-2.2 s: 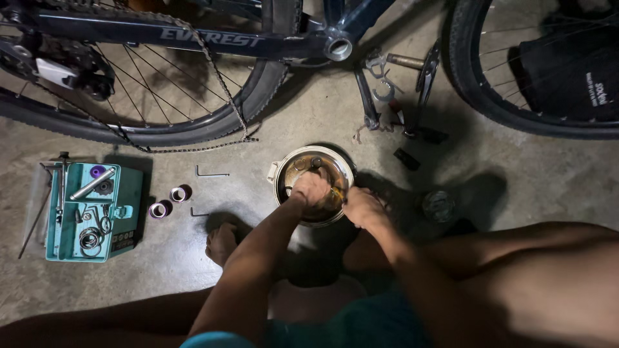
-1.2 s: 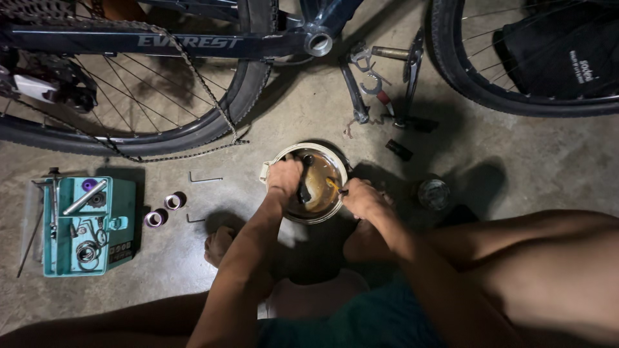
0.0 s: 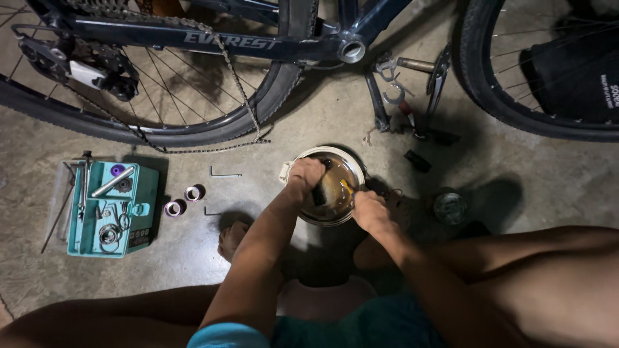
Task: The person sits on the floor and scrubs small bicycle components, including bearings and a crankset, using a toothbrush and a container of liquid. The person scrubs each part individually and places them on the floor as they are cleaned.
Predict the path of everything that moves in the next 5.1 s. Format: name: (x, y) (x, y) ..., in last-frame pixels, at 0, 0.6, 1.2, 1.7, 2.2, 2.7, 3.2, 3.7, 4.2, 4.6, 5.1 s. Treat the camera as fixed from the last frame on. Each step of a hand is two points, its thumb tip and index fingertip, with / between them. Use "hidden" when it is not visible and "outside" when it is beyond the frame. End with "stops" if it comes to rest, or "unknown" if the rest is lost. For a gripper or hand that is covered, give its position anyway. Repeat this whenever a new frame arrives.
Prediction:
yellow toothbrush: (351, 191) (354, 191) (344, 177) (338, 179) (331, 168) (338, 159) (342, 159) (341, 165) (345, 171) (334, 180) (343, 176)
metal bearing ring: hidden hidden (326, 178) (330, 182) (326, 177) (328, 174) (331, 175) (331, 179) (332, 183) (308, 176) (305, 173)
black cylindrical sleeve: (318, 194) (323, 196) (330, 200) (343, 209) (341, 206) (343, 201) stops
left hand: (321, 171)/(315, 171) (327, 176)/(319, 171) (321, 175)/(318, 182) (322, 186)/(325, 183) (324, 179)/(324, 180) (327, 178)/(330, 178) (329, 175)/(331, 178) (339, 190)/(343, 191) (330, 183)/(332, 182) (309, 171)/(313, 172) (307, 169)/(307, 172)
right hand: (355, 211)/(359, 204) (357, 206)/(363, 200) (339, 176)/(336, 178) (331, 184)/(328, 180) (334, 180)/(331, 174) (338, 175)/(338, 168) (339, 175)/(341, 169) (344, 180)/(345, 172) (341, 186)/(342, 180) (335, 183)/(338, 186) (343, 179)/(346, 184)

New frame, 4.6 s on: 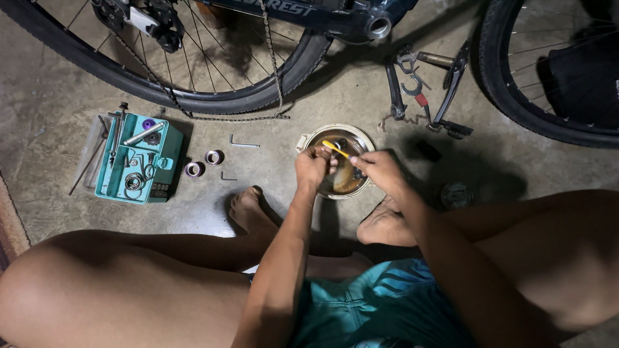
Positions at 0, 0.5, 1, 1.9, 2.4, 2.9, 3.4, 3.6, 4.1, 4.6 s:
yellow toothbrush: (350, 158) (359, 155) (354, 154) (361, 148) (354, 155) (358, 147) (359, 148) (361, 147) (364, 156) (363, 145)
metal bearing ring: (326, 152) (324, 148) (328, 148) (332, 145) (328, 149) (331, 143) (330, 140) (331, 138) stops
left hand: (328, 148)/(331, 149) (326, 145)/(325, 148) (328, 144)/(330, 148) (324, 139)/(334, 141) (322, 142)/(329, 145) (329, 141)/(330, 147) (330, 139)/(330, 144) (333, 139)/(333, 145) (328, 130)/(334, 140) (328, 136)/(331, 135)
right hand: (351, 159)/(353, 164) (359, 156)/(360, 163) (359, 157)/(360, 162) (361, 149)/(360, 158) (357, 156)/(356, 163) (361, 149)/(360, 157) (364, 149)/(361, 159) (366, 147)/(362, 157) (364, 148)/(362, 167) (367, 148)/(364, 157)

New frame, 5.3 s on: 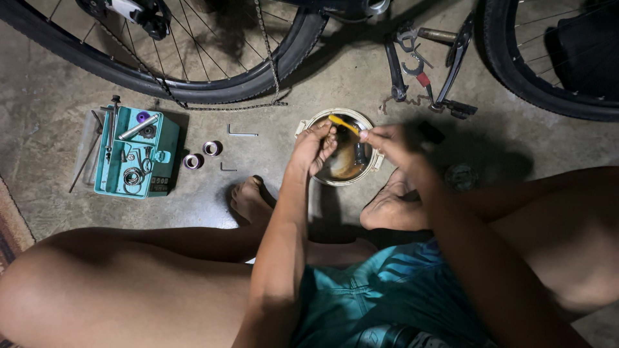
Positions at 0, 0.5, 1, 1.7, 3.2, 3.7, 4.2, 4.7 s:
yellow toothbrush: (358, 132) (361, 128) (365, 126) stops
metal bearing ring: (331, 126) (331, 119) (338, 119) (337, 119) (338, 121) (340, 107) (343, 111) (334, 120)
left hand: (327, 124)/(330, 122) (327, 121)/(328, 111) (334, 118)/(337, 116) (337, 119)/(333, 119) (342, 117)/(343, 124) (336, 114)/(338, 107) (336, 111)/(343, 111) (323, 114)/(329, 119)
right hand: (364, 138)/(363, 144) (365, 132)/(365, 142) (370, 129)/(367, 141) (368, 131)/(365, 144) (371, 132)/(370, 144) (376, 124)/(370, 139) (375, 124)/(369, 137) (369, 128)/(370, 137)

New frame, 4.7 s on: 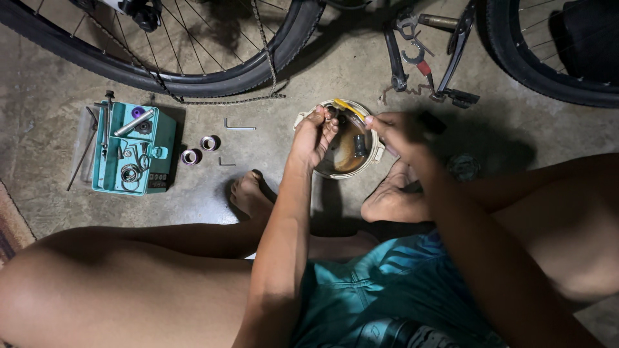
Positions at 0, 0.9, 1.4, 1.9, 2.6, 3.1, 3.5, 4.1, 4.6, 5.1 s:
yellow toothbrush: (364, 118) (359, 124) (367, 112) (372, 110) (370, 112) (357, 106) (358, 104) (354, 107) stops
metal bearing ring: (331, 113) (320, 100) (331, 110) (334, 108) (294, 114) (212, 154) (212, 158) stops
left hand: (320, 107)/(326, 112) (312, 101)/(320, 102) (332, 117)/(328, 108) (333, 110)/(329, 110) (291, 109)/(298, 108) (220, 153)/(219, 149) (219, 163)/(216, 163) (217, 154)/(217, 157) (213, 160)/(215, 161) (263, 122)/(256, 115)
right hand: (367, 121)/(368, 130) (366, 128)/(368, 134) (373, 117)/(372, 128) (377, 112)/(375, 124) (377, 117)/(375, 127) (368, 114)/(376, 128) stops

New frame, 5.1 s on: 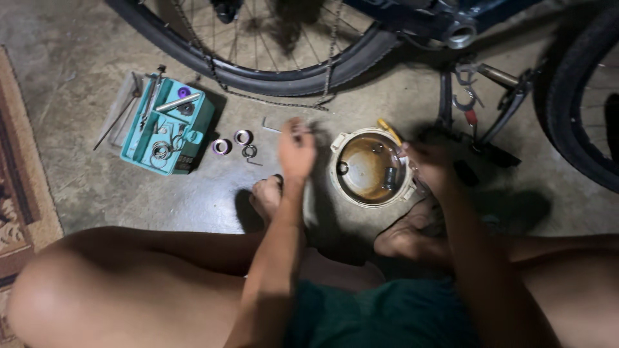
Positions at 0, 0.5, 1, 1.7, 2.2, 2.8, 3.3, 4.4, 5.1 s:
yellow toothbrush: (399, 141) (394, 166) (396, 167) (391, 168) (401, 169) (404, 169) (402, 161) (400, 167) (406, 160)
small dark metal ring: (342, 167) hidden hidden (366, 163) (370, 164) (368, 162) (368, 154) (365, 150) (372, 150)
left hand: (303, 130)/(297, 121) (351, 177)/(350, 168) (350, 173)/(347, 160) (376, 167)/(364, 154) (380, 171)/(369, 155) (376, 167)/(364, 153) (379, 158)/(369, 150) (366, 144)/(369, 145) (383, 150)/(381, 147)
right hand: (406, 146)/(403, 156) (397, 186)/(401, 180) (399, 174)/(406, 171) (397, 177)/(395, 174) (405, 175)/(406, 171) (407, 173)/(406, 170) (407, 169)/(405, 165) (403, 172)/(401, 169) (407, 164)/(407, 159)

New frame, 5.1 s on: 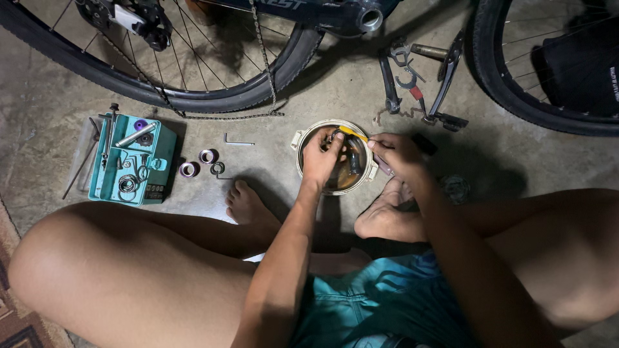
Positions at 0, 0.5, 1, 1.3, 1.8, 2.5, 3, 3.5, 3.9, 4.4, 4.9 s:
small dark metal ring: (332, 136) (335, 134) (335, 131) (335, 135) (338, 139) (335, 125) (339, 129) (344, 131) (342, 129) (341, 127) (325, 127)
left hand: (342, 135)/(340, 133) (345, 136)/(340, 137) (343, 134)/(342, 131) (346, 138)/(346, 137) (346, 142)/(348, 139) (342, 129)/(336, 115) (348, 134)/(347, 120) (350, 135)/(348, 130) (348, 132)/(346, 128) (349, 132)/(348, 129) (338, 129)/(333, 126)
right hand: (368, 143)/(367, 139) (370, 144)/(370, 139) (371, 144)/(371, 140) (372, 143)/(371, 139) (373, 146)/(373, 143) (375, 144)/(375, 140) (378, 142)/(378, 137) (377, 142)/(377, 138) (377, 141)/(377, 136) (377, 140)/(374, 137) (380, 139)/(381, 137)

